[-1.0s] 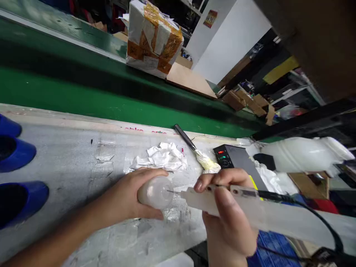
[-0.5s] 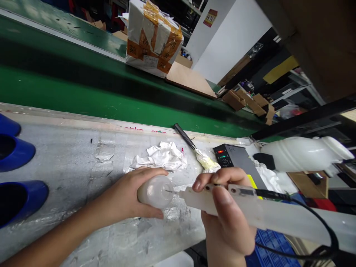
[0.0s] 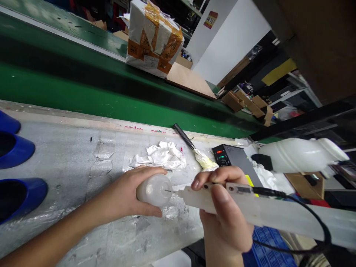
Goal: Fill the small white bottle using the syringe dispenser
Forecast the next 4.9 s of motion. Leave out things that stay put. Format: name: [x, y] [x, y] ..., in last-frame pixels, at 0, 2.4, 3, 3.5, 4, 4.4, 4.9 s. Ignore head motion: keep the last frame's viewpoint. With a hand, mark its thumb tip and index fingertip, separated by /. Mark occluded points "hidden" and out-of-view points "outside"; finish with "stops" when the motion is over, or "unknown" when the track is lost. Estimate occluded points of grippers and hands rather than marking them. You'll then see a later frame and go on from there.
small white plastic bottle: [154, 190] [153, 202] [155, 203] stops
syringe dispenser with green cap: [264, 212] outside outside outside outside outside outside
left hand: [163, 214]/[168, 173] [155, 233]/[165, 185] [157, 240]/[167, 189] [157, 240]/[166, 184] [157, 239]/[167, 184] [158, 244]/[167, 184] [158, 243]/[166, 184]
right hand: [218, 185]/[215, 182] [225, 220]/[220, 214] [213, 213]/[214, 211] [232, 222]/[230, 218] [236, 225]/[234, 221] [233, 222]/[231, 218] [232, 220]/[230, 216]

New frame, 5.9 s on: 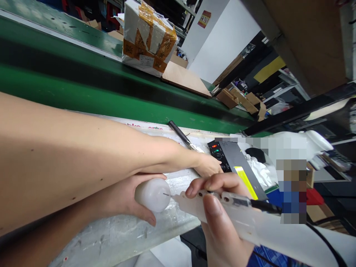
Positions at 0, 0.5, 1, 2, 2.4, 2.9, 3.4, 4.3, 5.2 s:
syringe dispenser with green cap: [264, 228] [259, 229] [261, 235] [270, 246] [273, 224] [242, 203] [269, 214] [279, 199] [291, 239]
left hand: [156, 227]/[164, 177] [155, 228]/[165, 179] [156, 229]/[165, 184] [158, 229]/[169, 182] [160, 228]/[169, 183] [156, 228]/[167, 180] [156, 227]/[166, 179] [161, 235]/[171, 187] [161, 228]/[168, 191]
right hand: [207, 190]/[209, 189] [204, 193]/[207, 190] [203, 196]/[205, 195] [206, 201]/[210, 200] [210, 190]/[207, 188] [213, 184]/[208, 181] [215, 186]/[215, 181] [184, 186]/[191, 180] [197, 193]/[204, 196]

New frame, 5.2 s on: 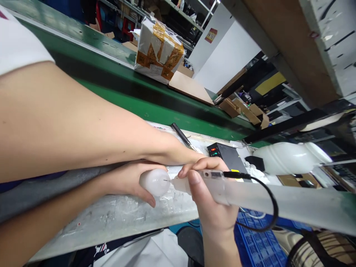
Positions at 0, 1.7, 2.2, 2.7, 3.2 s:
small white plastic bottle: [155, 182] hidden [174, 189] stops
syringe dispenser with green cap: [250, 195] [305, 264] [287, 237] [217, 226] [188, 222]
right hand: [190, 170]/[195, 173] [290, 242]/[273, 231] [256, 235]/[242, 211] [219, 261]/[217, 240] [195, 252]/[194, 238]

